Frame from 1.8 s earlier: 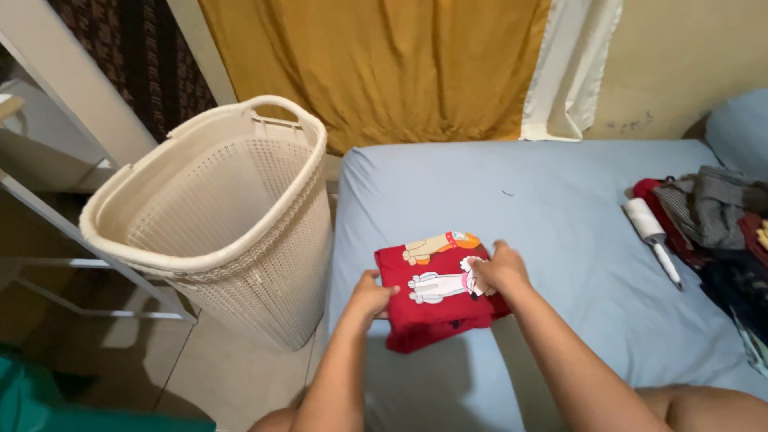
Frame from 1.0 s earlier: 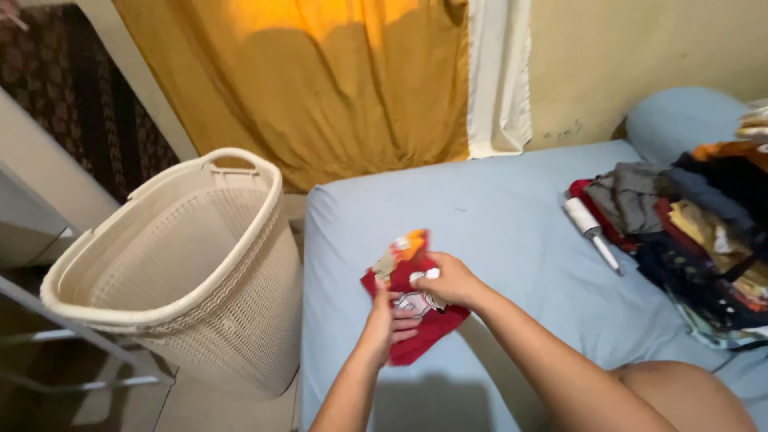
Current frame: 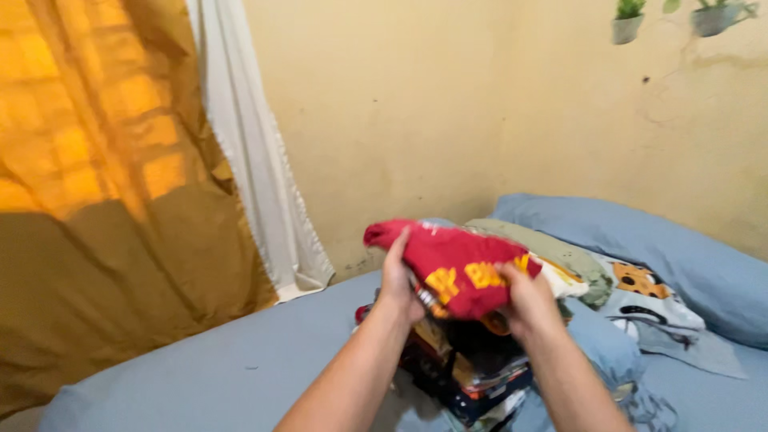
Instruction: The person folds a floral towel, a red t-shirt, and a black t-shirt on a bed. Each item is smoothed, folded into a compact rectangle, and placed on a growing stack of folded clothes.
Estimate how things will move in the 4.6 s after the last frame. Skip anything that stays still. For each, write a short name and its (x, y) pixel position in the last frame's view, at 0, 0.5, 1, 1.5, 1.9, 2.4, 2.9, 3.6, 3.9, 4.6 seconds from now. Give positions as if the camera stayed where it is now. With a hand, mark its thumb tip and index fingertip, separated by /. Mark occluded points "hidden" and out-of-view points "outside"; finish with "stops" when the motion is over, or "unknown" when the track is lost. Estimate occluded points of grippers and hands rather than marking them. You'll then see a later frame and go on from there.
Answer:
red printed t-shirt: (456, 266) (502, 247) (504, 250) (510, 247) (497, 263) (378, 291) stops
left hand: (407, 229)/(447, 232) (482, 248)/(458, 236) (470, 250)/(433, 235) (419, 262)/(406, 247) (389, 270)/(387, 257) (146, 349)/(152, 334) outside outside outside outside
right hand: (501, 269)/(501, 255) (525, 257)/(528, 251) (538, 263)/(563, 262) (482, 258)/(500, 247) (442, 267)/(459, 252) (163, 373)/(164, 351) outside outside outside outside

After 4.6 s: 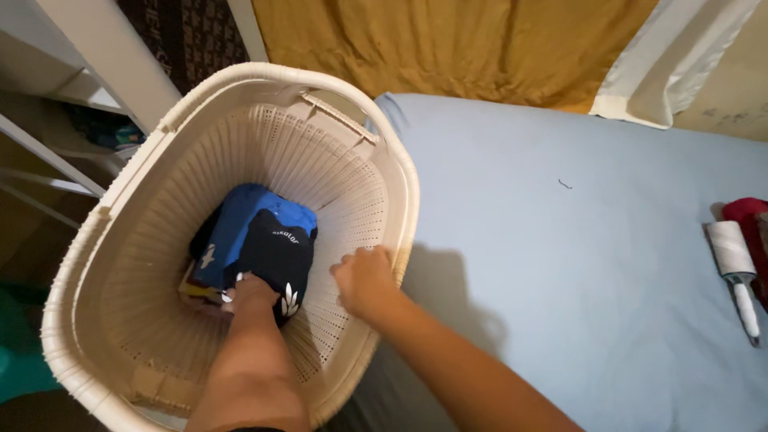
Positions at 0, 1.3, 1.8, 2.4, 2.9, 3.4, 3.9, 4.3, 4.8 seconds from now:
cream plastic laundry basket: (228, 246) (142, 314) stops
black t-shirt with white wreath print: (274, 262) (354, 176) (730, 284) (503, 408) (532, 402) outside outside outside outside
left hand: (279, 294)/(243, 272) (204, 115)/(231, 150) (552, 198)/(553, 203) (522, 351)/(507, 336) (507, 375)/(502, 363) (547, 392)/(545, 382) outside outside outside
right hand: (344, 301)/(344, 281) (334, 256)/(398, 166) (731, 266)/(748, 196) (553, 365)/(546, 346) (555, 383)/(549, 365) (569, 395)/(568, 365) (651, 373)/(643, 353) outside outside

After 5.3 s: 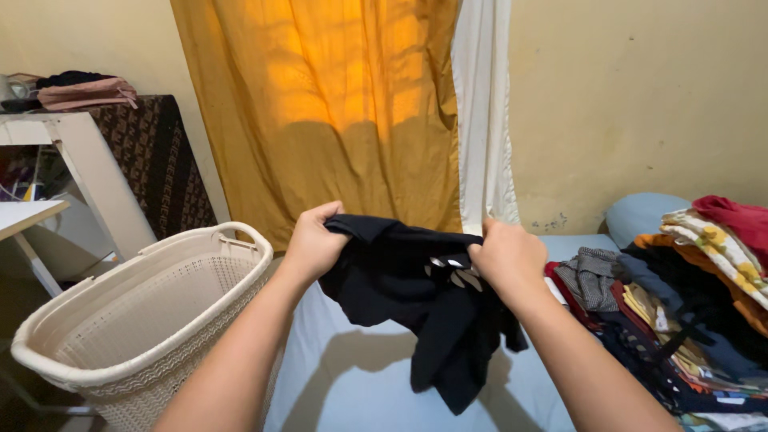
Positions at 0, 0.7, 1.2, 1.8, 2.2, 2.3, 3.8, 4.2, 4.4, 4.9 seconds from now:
black t-shirt with white wreath print: (422, 288) (413, 299) (408, 293) (401, 302) (407, 315) (406, 313) (406, 346) (393, 190) (432, 217) (418, 311)
left hand: (351, 228)/(337, 234) (327, 235)/(319, 236) (323, 250)/(312, 256) (308, 258)/(299, 264) (321, 302)/(327, 273) (339, 310)/(349, 266) (308, 268)/(305, 277) (287, 175)/(288, 150) (297, 254)/(312, 231) (317, 403)/(319, 385)
right hand: (481, 247)/(486, 238) (472, 253)/(471, 245) (485, 251)/(476, 231) (488, 263)/(480, 247) (453, 271)/(440, 254) (435, 277)/(417, 263) (496, 276)/(487, 276) (512, 186)/(500, 163) (511, 238)/(495, 218) (519, 363)/(513, 358)

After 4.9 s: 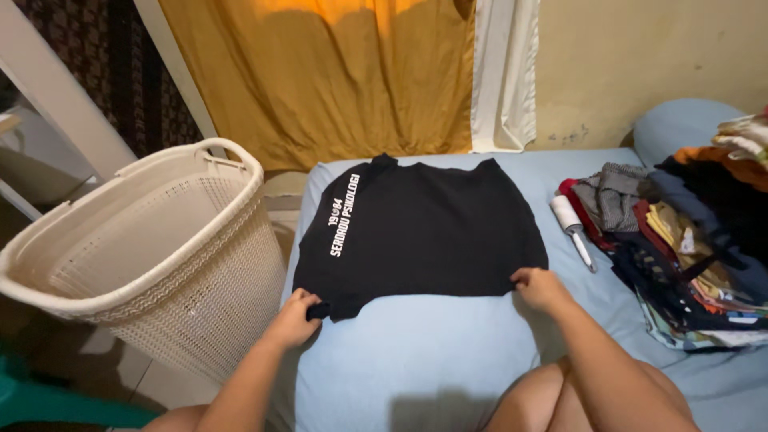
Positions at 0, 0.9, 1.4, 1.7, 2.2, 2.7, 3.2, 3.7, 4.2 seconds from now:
black t-shirt with white wreath print: (420, 234) (413, 252) (419, 259) (415, 261) (417, 203) (440, 236) (406, 203) (408, 140) (411, 245)
left hand: (316, 322)/(318, 306) (319, 307)/(324, 299) (304, 277)/(282, 285) (293, 314)/(282, 320) (184, 163)/(187, 154) (121, 86)/(135, 88) (195, 96)/(167, 69) (218, 123)/(205, 104) (264, 301)/(256, 286)
right hand: (523, 286)/(517, 280) (541, 250)/(545, 265) (527, 267)/(532, 280) (528, 278)/(532, 281) (610, 157)/(599, 159) (696, 114)/(682, 104) (605, 101)/(610, 89) (614, 109)/(612, 98) (561, 265)/(563, 258)

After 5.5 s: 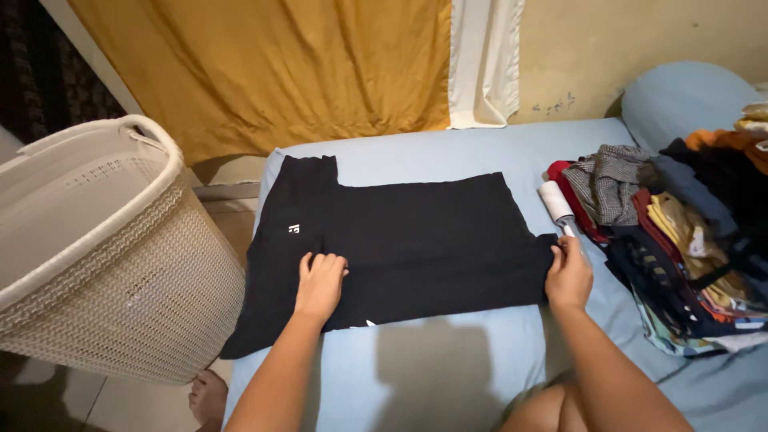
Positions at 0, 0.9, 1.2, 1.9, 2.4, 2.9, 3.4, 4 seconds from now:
black t-shirt with white wreath print: (390, 252) (386, 251) (386, 251) (411, 248) (410, 244) (416, 246) (393, 245) (393, 245)
left hand: (347, 272)/(345, 267) (391, 304)/(392, 274) (331, 326)/(334, 294) (268, 280)/(319, 286) (284, 279)/(284, 287) (287, 281)/(290, 278) (303, 299)/(298, 275) (318, 259)/(311, 239)
right hand: (555, 247)/(561, 243) (482, 280)/(487, 250) (506, 260)/(511, 235) (318, 244)/(317, 238) (356, 280)/(366, 295) (359, 269)/(361, 279) (317, 299)/(319, 267) (434, 244)/(432, 219)

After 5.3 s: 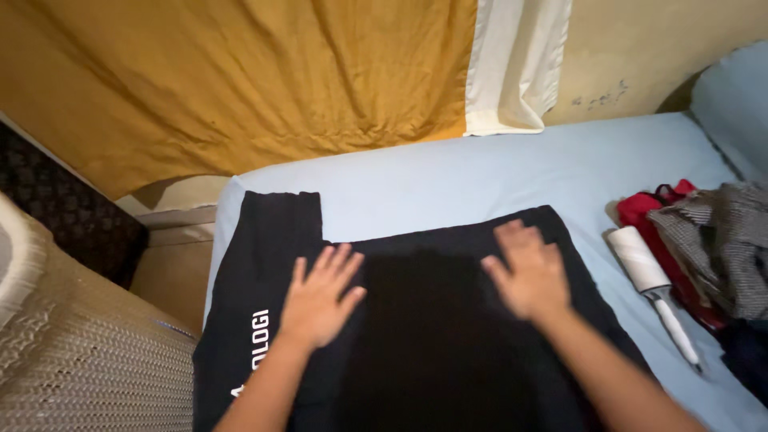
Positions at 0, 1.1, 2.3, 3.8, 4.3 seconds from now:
black t-shirt with white wreath print: (414, 342) (393, 338) (411, 397) (444, 368) (439, 372)
left hand: (362, 290)/(359, 252) (235, 228)/(223, 224) (232, 384)/(196, 357) (251, 326)/(242, 330) (238, 313)/(239, 327)
right hand: (487, 261)/(502, 226) (529, 234)/(519, 220) (592, 343)/(581, 327) (390, 318)/(397, 284) (393, 319)/(397, 285)

